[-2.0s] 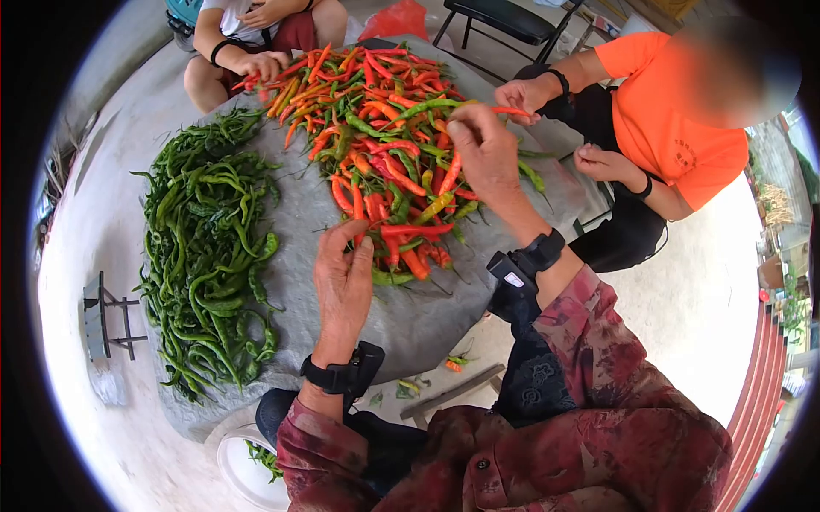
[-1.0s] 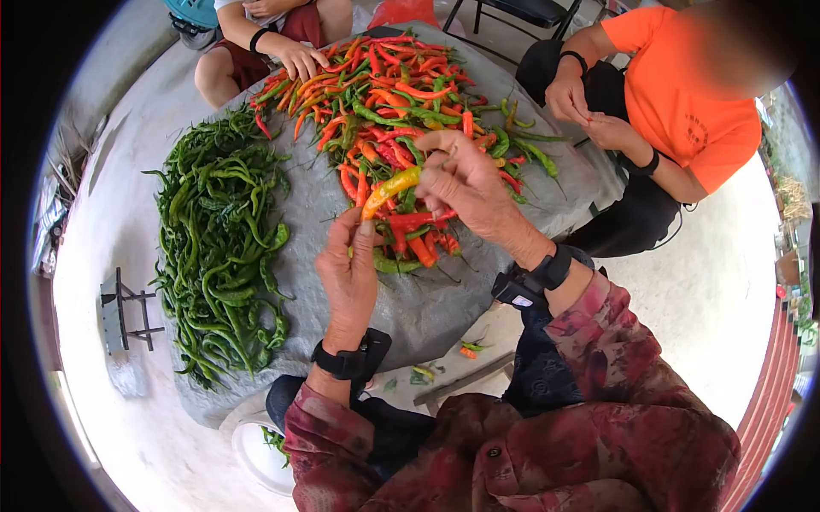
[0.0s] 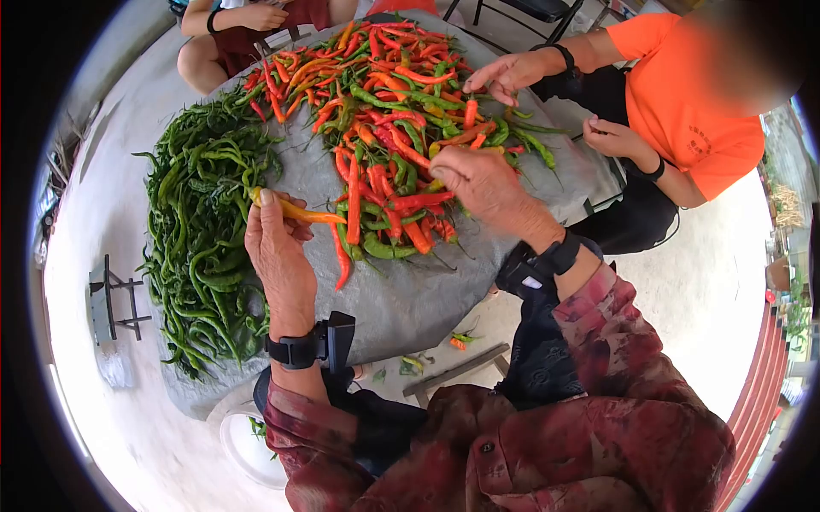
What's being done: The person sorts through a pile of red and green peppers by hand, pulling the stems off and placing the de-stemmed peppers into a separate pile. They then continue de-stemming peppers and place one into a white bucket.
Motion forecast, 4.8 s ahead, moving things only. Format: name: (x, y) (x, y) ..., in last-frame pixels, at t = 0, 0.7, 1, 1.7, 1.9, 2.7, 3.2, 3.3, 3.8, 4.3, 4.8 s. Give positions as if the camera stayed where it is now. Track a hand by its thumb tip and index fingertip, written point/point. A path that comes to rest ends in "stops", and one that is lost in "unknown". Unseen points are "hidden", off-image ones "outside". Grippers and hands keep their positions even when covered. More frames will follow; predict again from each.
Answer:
yellow-orange pepper: (297, 211) (363, 216) (374, 210) (361, 234) stops
yellow pepper with stem: hidden (460, 156) (461, 143) (378, 255) (379, 250) (373, 257) (352, 240) (359, 243) (376, 235) (372, 240) (355, 274)
long red pepper: (420, 200) (439, 170) (427, 177) (427, 177) (411, 178) (367, 205) (357, 203) (364, 207) (378, 207) (386, 214) (377, 218)
straight orange pepper: hidden hidden hidden hidden hidden (416, 238) (416, 238) (417, 233) (460, 130) (400, 169) (412, 207)
left hand: (264, 191)/(291, 199) (370, 209)/(360, 189) (364, 209)/(347, 185) (337, 193)/(355, 198) (334, 191)/(348, 195) (334, 197)/(345, 200) (307, 190)/(318, 195) (318, 191)/(329, 196) (332, 190)/(346, 189) (341, 200)/(307, 179) (342, 207)/(327, 184)
right hand: (437, 179)/(438, 174) (484, 159)/(477, 146) (492, 154)/(492, 146) (444, 171)/(449, 162) (434, 178)/(440, 165) (399, 212)/(414, 226) (395, 204)/(410, 203) (394, 198)/(411, 194) (461, 108)/(459, 108) (409, 174)/(406, 155) (412, 164)/(420, 148)

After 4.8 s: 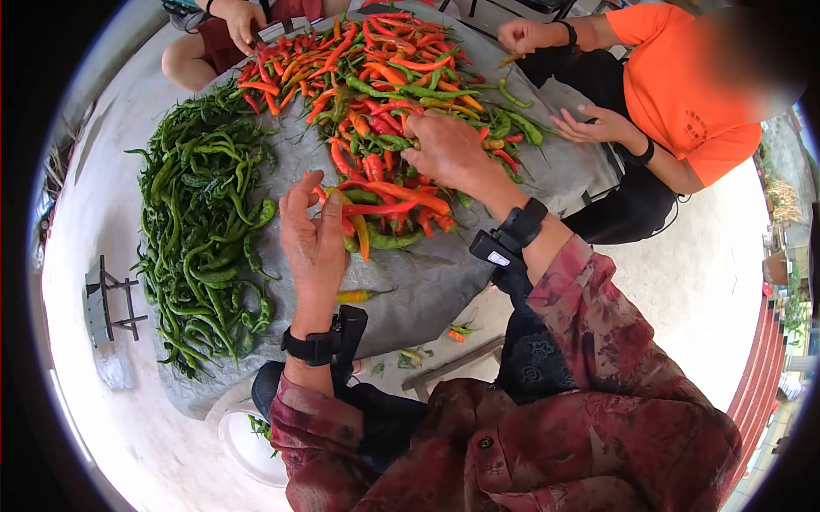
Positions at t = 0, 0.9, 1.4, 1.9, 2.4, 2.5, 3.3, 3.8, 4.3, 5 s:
long red pepper: (378, 209) (378, 209) (378, 209) (390, 225) (393, 226) hidden hidden hidden hidden hidden
orange pepper with yellowish tip: hidden hidden hidden (380, 129) (382, 192) (375, 205) (337, 210) (332, 235) (320, 258) (339, 247)
bright red pepper: hidden hidden hidden hidden hidden hidden (387, 110) (416, 89) (350, 209) (383, 173)
left hand: (338, 198)/(322, 174) (365, 308)/(354, 301) (369, 250)/(360, 247) (372, 228)/(367, 220) (347, 186)/(362, 185) (354, 186)/(364, 189) (310, 184)/(325, 179) (324, 198)/(321, 190) (295, 219)/(293, 207) (330, 216)/(309, 197)
right hand: (408, 153)/(417, 138) (421, 144)/(428, 139) (371, 145)/(384, 135) (421, 145)/(421, 137) (443, 211)/(433, 207) (443, 227)/(433, 223) (385, 148)/(381, 131) (411, 95)/(414, 103) (370, 209)/(371, 187) (409, 147)/(415, 133)

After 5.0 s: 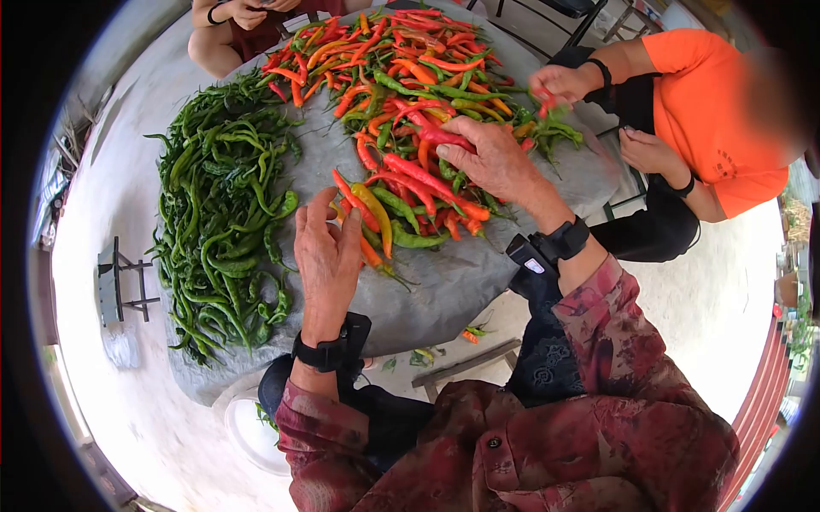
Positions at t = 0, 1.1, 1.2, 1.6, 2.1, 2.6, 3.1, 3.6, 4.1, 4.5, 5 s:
long green pepper: hidden hidden hidden hidden hidden (371, 79) (373, 196) (376, 221) (383, 223) (389, 226) (392, 226)
left hand: (355, 213)/(335, 193) (369, 212)/(362, 195) (373, 214)/(367, 196) (374, 193)/(366, 179) (351, 191)/(355, 180) (351, 193)/(329, 164) (340, 180)/(354, 175) (352, 189)/(359, 184) (349, 187)/(365, 177) (356, 187)/(374, 169) (356, 189)/(375, 169)
right hand: (439, 148)/(445, 134) (373, 113)/(387, 110) (395, 100)/(403, 100) (424, 220)/(429, 221) (394, 99)/(387, 84) (404, 89)/(410, 80) (405, 214)/(407, 214) (393, 237)/(402, 250) (395, 245)/(418, 256) (402, 222)/(404, 256) (400, 244)/(404, 253)

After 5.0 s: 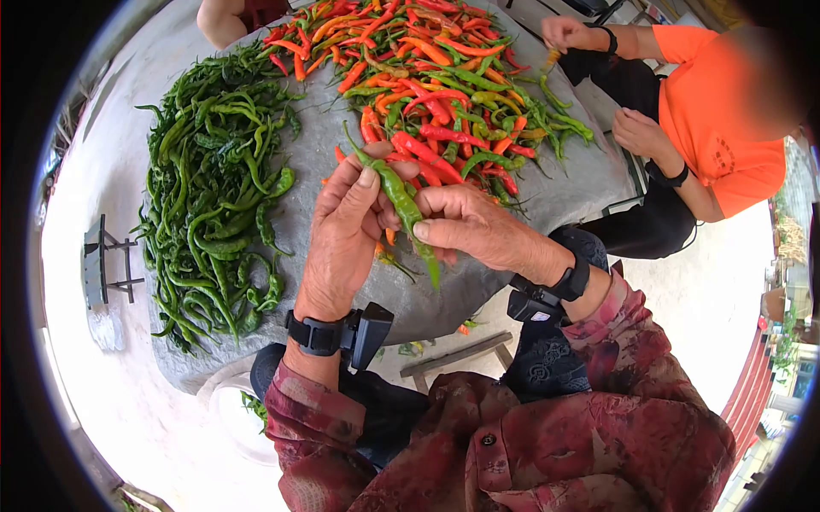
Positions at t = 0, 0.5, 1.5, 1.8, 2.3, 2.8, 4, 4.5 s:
slim red pepper: hidden (436, 104) (538, 51) (491, 92) hidden hidden hidden hidden
tapered orange pepper: hidden hidden hidden hidden hidden hidden (434, 135) (429, 154)
left hand: (367, 167)/(387, 147) (371, 173)/(363, 145) (379, 181)/(375, 160) (381, 182)/(378, 162) (382, 183)/(379, 162) (389, 186)/(385, 166) stops
right hand: (413, 230)/(413, 240) (446, 114)/(452, 114) (531, 59)/(515, 70) (491, 87)/(466, 81) (447, 107)/(447, 95) (431, 116)/(452, 115) (439, 118)/(442, 114) (438, 97)/(454, 109)

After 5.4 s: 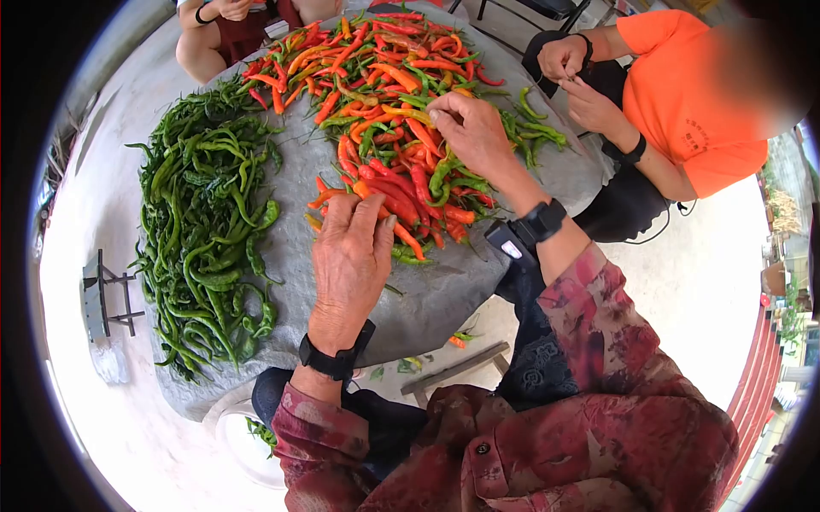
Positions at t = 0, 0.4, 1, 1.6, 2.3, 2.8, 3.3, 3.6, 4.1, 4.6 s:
long red-orange pepper: (423, 134) (417, 133) (475, 110) (411, 200) stops
curved yellow pepper: (410, 114) (399, 114) (477, 74) (405, 135) (379, 173) stops
bunch of mixed peppers: hidden hidden hidden hidden hidden (370, 107) (376, 107) (376, 83) (452, 61) (454, 121)
right hand: (430, 117)/(432, 116) (415, 138)/(432, 125) (475, 98)/(463, 90) (418, 150)/(424, 164) (385, 127)/(372, 108) (376, 142)/(353, 109) (378, 133)/(373, 118) (377, 108)/(384, 80) (464, 36)/(460, 23) (454, 122)/(442, 108)

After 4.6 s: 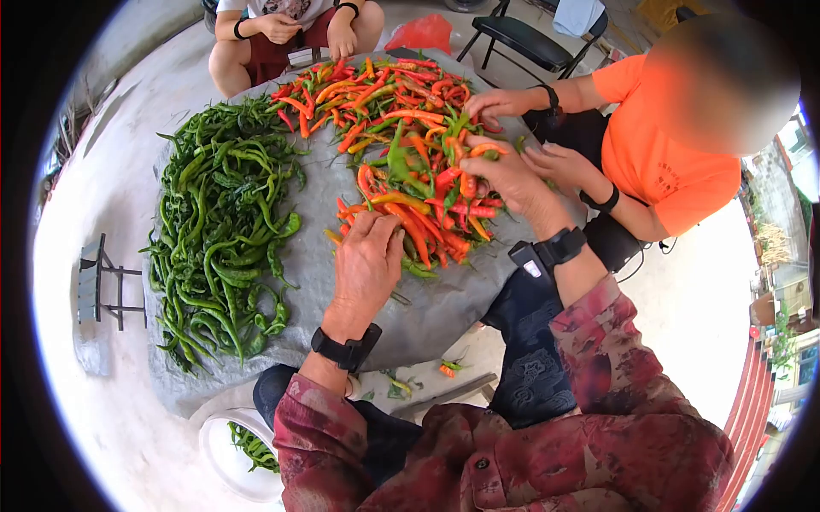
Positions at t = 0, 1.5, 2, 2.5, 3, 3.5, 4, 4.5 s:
curved orange pepper: hidden (429, 204) (377, 192) (341, 208) (304, 211) (326, 209) (335, 210) (347, 206)
curved green pepper: hidden (457, 199) (471, 169) (410, 229) (410, 212) (391, 232) stops
long red pepper: hidden hidden hidden hidden hidden (416, 176) (452, 153) (394, 264)
left hand: (399, 234)/(396, 223) (429, 238)/(425, 240) (375, 218)/(379, 204) (382, 213)/(384, 211) (325, 196)/(333, 199) (349, 203)/(355, 202) (356, 205)/(363, 204) (374, 210)/(378, 214)
right hand: (465, 160)/(455, 148) (412, 206)/(410, 200) (460, 180)/(461, 158) (405, 244)/(406, 242) (421, 222)/(416, 230) (432, 182)/(422, 169) (455, 135)/(445, 146) (391, 255)/(389, 259)

